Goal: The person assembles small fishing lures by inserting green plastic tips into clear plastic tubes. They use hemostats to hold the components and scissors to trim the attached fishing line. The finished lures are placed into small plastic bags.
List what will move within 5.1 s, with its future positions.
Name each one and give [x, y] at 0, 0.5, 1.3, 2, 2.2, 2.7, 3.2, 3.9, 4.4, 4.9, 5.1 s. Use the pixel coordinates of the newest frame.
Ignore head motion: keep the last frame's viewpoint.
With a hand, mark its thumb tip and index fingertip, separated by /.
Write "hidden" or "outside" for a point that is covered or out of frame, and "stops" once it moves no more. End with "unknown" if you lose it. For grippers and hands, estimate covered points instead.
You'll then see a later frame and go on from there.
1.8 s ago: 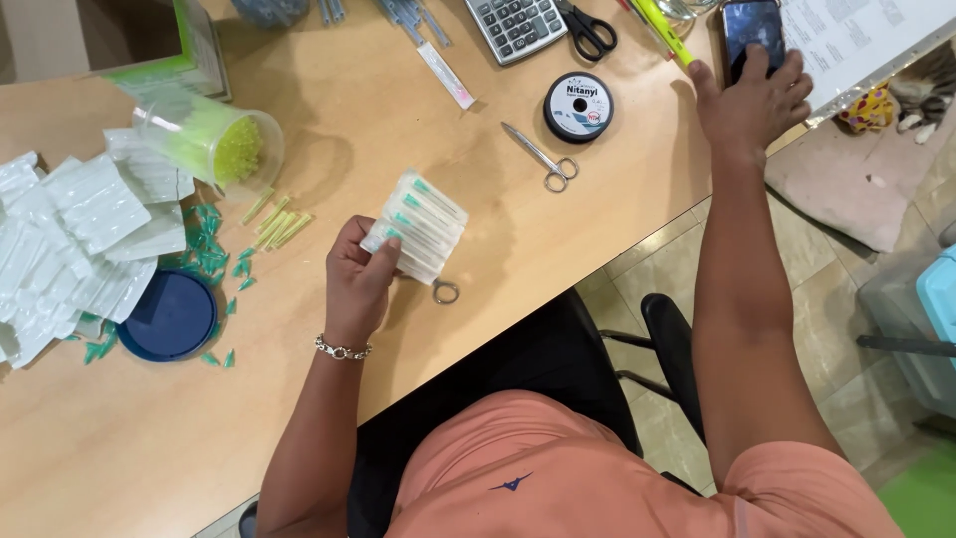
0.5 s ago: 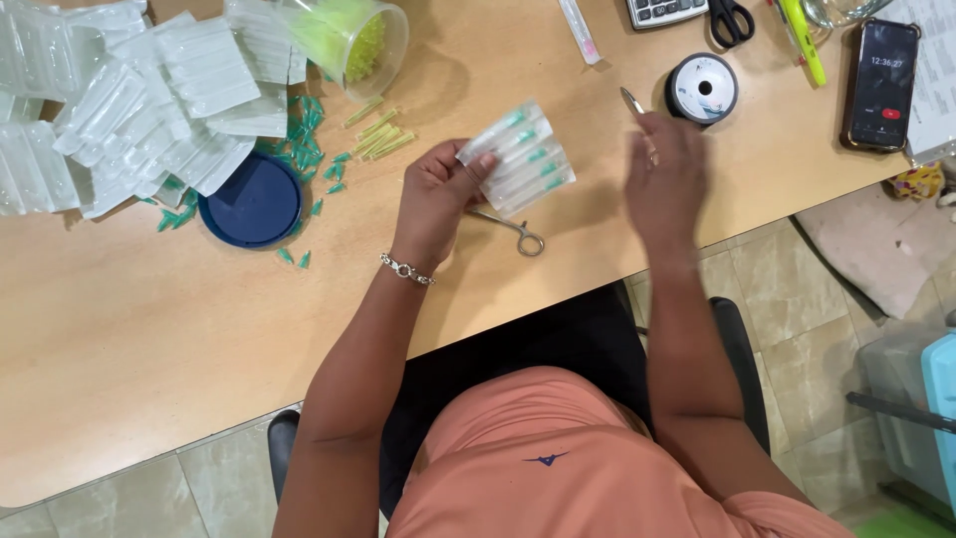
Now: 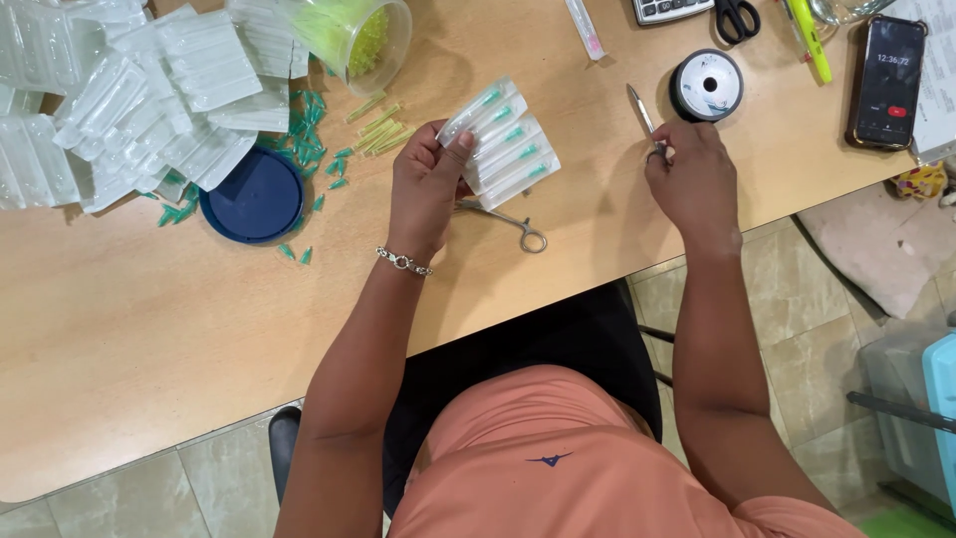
white blister pack of needles: [500, 145] [472, 136] [488, 136] [495, 140] [496, 141] [505, 151] [502, 155] [503, 163] [511, 172] [511, 178] [517, 185]
small steel scissors: [647, 126] [653, 130] [592, 196] [550, 222] [550, 220] [553, 220] [552, 222] [550, 221] [552, 216] [551, 226] [553, 233]
left hand: [464, 134]/[467, 132] [431, 124]/[447, 118] [491, 152]/[460, 108] [495, 163]/[464, 113] [495, 165]/[463, 112] [505, 172]/[473, 114] [492, 151]/[474, 114] [502, 163]/[480, 123] [512, 168]/[489, 126] [505, 160]/[501, 158] [519, 164]/[514, 168]
right hand: [654, 158]/[657, 144] [661, 158]/[666, 140] [579, 219]/[585, 207] [537, 260]/[541, 253] [539, 258]/[547, 253] [538, 257]/[547, 254] [536, 258]/[546, 259] [534, 257]/[541, 254] stops

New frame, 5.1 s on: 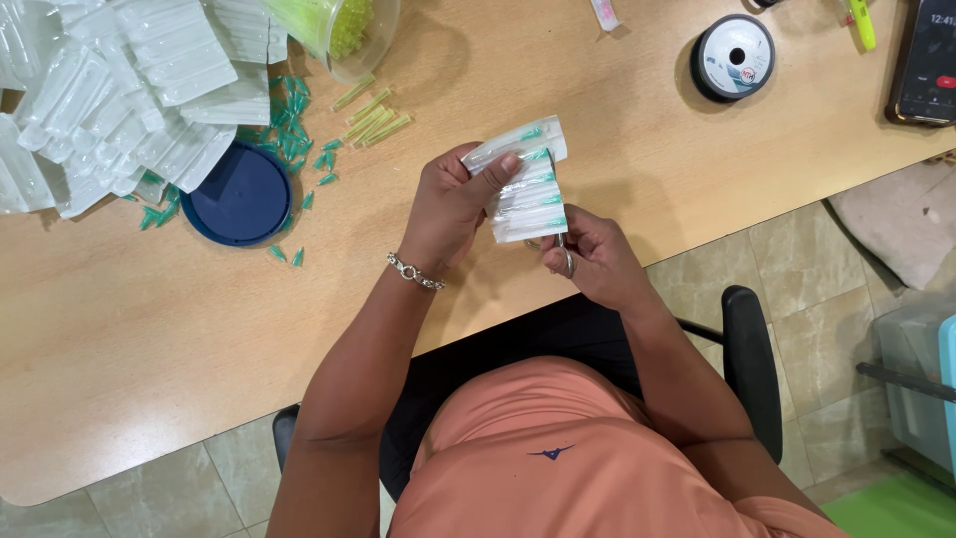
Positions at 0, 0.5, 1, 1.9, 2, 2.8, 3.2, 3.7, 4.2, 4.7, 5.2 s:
white blister pack of needles: [521, 179] [524, 184] [527, 189] [530, 200] [524, 196] [530, 168] [517, 180] [511, 172] [506, 212] [487, 264] [515, 252]
small steel scissors: [562, 232] [564, 232] [567, 237] [572, 205] [577, 193] [645, 149] [650, 155] stops
left hand: [524, 157]/[519, 160] [530, 160]/[521, 171] [530, 166]/[522, 177] [537, 182]/[527, 185] [527, 180]/[521, 180] [499, 157]/[494, 164] [489, 160]/[486, 162] [487, 145]/[491, 149] [488, 209]/[494, 186] [463, 266]/[462, 269] [491, 245]/[492, 241]
right hand: [537, 252]/[543, 248] [539, 253]/[540, 247] [543, 249]/[550, 252] [550, 241]/[559, 246] [557, 233]/[568, 231] [641, 161]/[657, 153] [556, 138]/[556, 131] [549, 149]/[550, 135] [534, 167]/[534, 156] [554, 208]/[553, 202] [564, 206]/[557, 198]

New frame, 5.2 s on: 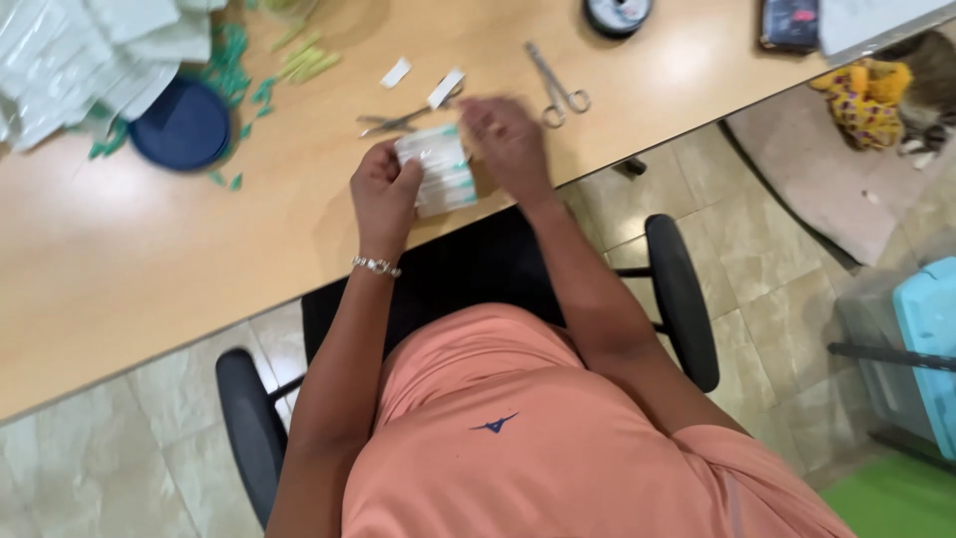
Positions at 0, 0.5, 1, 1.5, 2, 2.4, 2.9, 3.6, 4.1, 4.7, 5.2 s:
white blister pack of needles: [436, 170] [439, 170] [446, 174] [437, 175] [438, 174] [447, 170] [423, 163] [433, 160] [437, 146] [394, 133] [435, 128]
capped needle with green hub: hidden hidden hidden hidden hidden hidden [467, 122] [472, 69] stops
left hand: [413, 163]/[414, 160] [402, 151]/[413, 154] [415, 151]/[420, 166] [400, 156]/[411, 165] [407, 144]/[418, 146] [414, 152]/[421, 155] [384, 144]/[394, 159] [401, 143]/[408, 151] [412, 151]/[423, 155] [367, 138]/[379, 149] [408, 141]/[417, 145]
right hand: [468, 112]/[462, 107] [460, 135]/[460, 126] [463, 138]/[464, 128] [461, 136]/[461, 130] [461, 143]/[464, 129] [466, 133]/[464, 125] [484, 116]/[481, 113] [458, 156]/[459, 136] [465, 145]/[472, 132] [485, 110]/[486, 107] [460, 137]/[465, 131]

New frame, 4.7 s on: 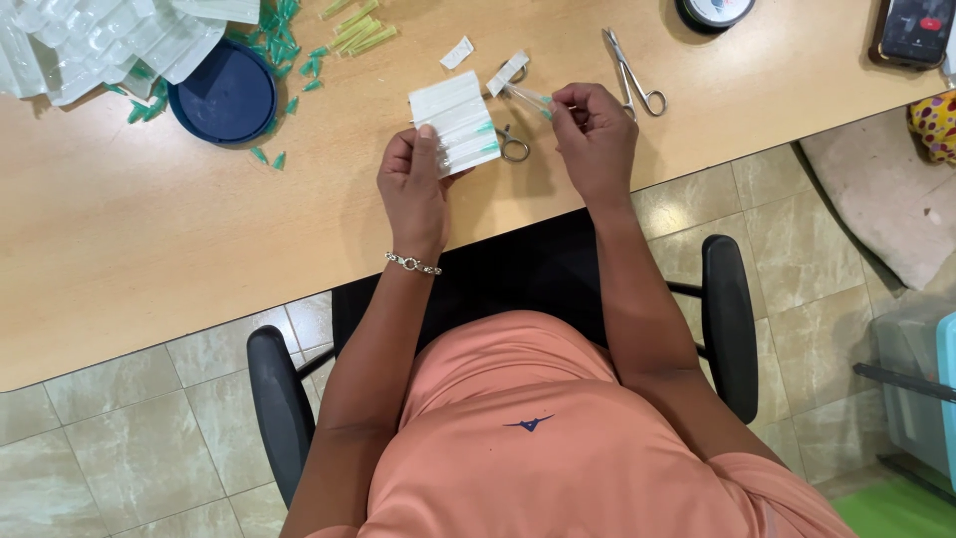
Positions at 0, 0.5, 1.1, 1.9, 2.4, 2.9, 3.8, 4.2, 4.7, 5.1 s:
white blister pack of needles: [454, 124] [498, 122] [499, 124] [465, 111] [458, 97] [495, 100] [185, 34] [227, 69] stops
capped needle with green hub: [532, 99] hidden hidden hidden hidden hidden hidden hidden outside outside
capped needle with green hub: hidden hidden hidden [511, 125] [535, 118] [527, 113] [515, 106] stops
long white wrapper scrap: [506, 73] [506, 73] [506, 73] [506, 73] [506, 73] [506, 73] [506, 73] [506, 73] [494, 35] [504, 53]
left hand: [424, 128]/[436, 141] [469, 136]/[477, 139] [476, 140]/[478, 147] [447, 127]/[453, 136] [439, 122]/[447, 130] [471, 143]/[473, 142] [167, 61]/[160, 75] [388, 49]/[360, 12] [467, 74]/[458, 65] [493, 64]/[488, 45]
right hand: [555, 106]/[557, 102] [524, 134]/[531, 127] [532, 131]/[537, 124] [535, 128]/[541, 118] [541, 119]/[539, 109] [532, 134]/[538, 115] [533, 131]/[540, 116] [543, 69]/[546, 61] [510, 46]/[518, 37] [512, 48]/[509, 45]

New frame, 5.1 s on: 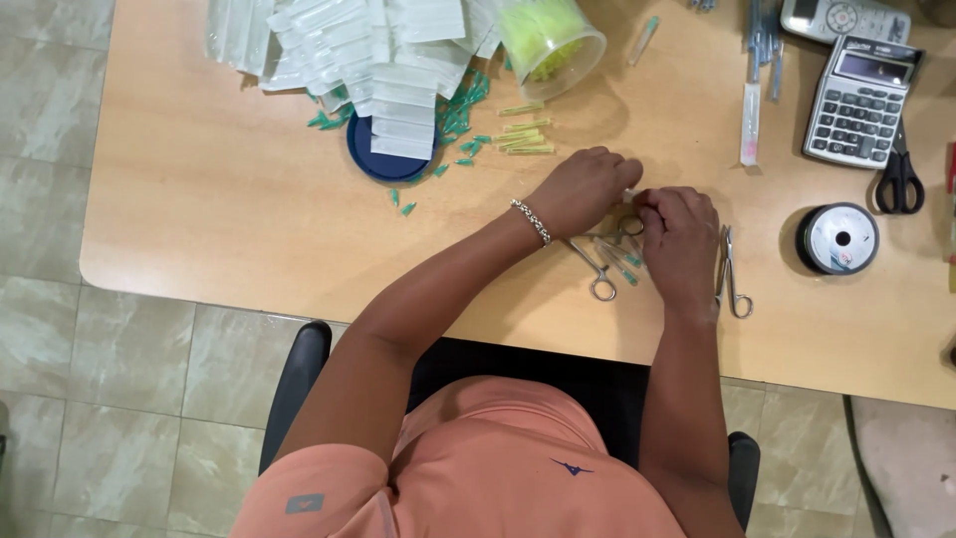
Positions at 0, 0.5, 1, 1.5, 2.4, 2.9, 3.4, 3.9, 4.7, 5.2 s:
fishing line spool: [838, 239] [838, 239] [838, 239] [840, 238] [739, 354] [762, 353] [722, 368] [686, 387] [749, 333] [779, 254]
length of thin fishing line: hidden hidden hidden hidden [678, 322] [617, 226] [482, 156] [363, 218] [732, 281] [725, 227]
left hand: [617, 201]/[621, 186] [472, 121]/[479, 123] [425, 55]/[428, 43] [635, 228]/[641, 223] [657, 294]/[660, 302] [495, 136]/[503, 129] unknown
right hand: [643, 206]/[641, 202] [648, 206]/[637, 199] [709, 224]/[696, 210] [805, 242]/[917, 231] [698, 388]/[805, 325] [712, 377]/[823, 342] [721, 361]/[744, 327] [681, 366]/[672, 363] [745, 295]/[754, 284] [783, 196]/[797, 208]

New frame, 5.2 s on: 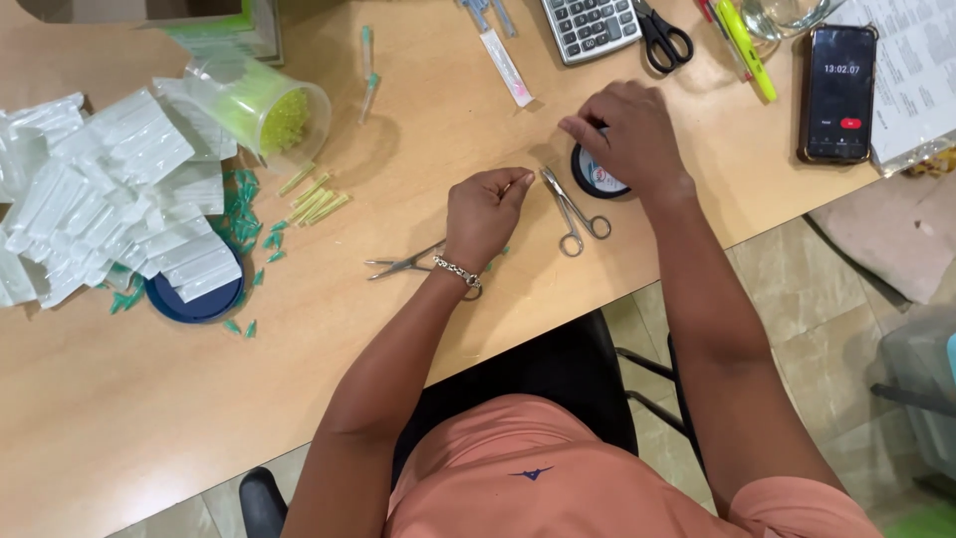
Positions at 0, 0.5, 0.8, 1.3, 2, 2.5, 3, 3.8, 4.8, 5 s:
small steel scissors: [571, 211] [563, 211] [574, 215] [542, 196] [482, 262] stops
steel hemostat: [415, 263] [415, 263] [415, 263] [415, 263] [415, 263] [417, 264] [353, 252] [407, 143] [414, 118] [414, 118]
capped needle with green hub: [465, 245] [465, 245] [465, 245] [465, 245] [465, 245] [465, 245] [465, 245] [465, 245] [363, 190] [345, 176]
capped needle with green hub: [470, 263] [470, 263] [470, 263] [470, 263] [470, 263] [470, 263] [470, 263] [470, 263] [391, 210] [385, 202]
length of thin fishing line: [538, 173] [530, 169] [526, 168] [525, 178] [506, 234] [674, 249] [512, 243] [492, 272] [395, 178] [404, 153]
left hand: [528, 179]/[532, 175] [524, 174]/[526, 168] [520, 174]/[524, 168] [519, 182]/[523, 178] [495, 241]/[499, 231] [453, 291]/[465, 259] [330, 276]/[338, 261] [382, 174]/[393, 175] [387, 217]/[385, 214] [370, 195]/[374, 190]
right hand: [563, 120]/[585, 120] [583, 243]/[593, 221] [583, 244]/[592, 234] [551, 209]/[556, 217] [511, 230]/[513, 216] [661, 180]/[668, 181] [515, 236]/[515, 229] [499, 268]/[496, 266] [401, 177]/[397, 173] [405, 148]/[401, 146]

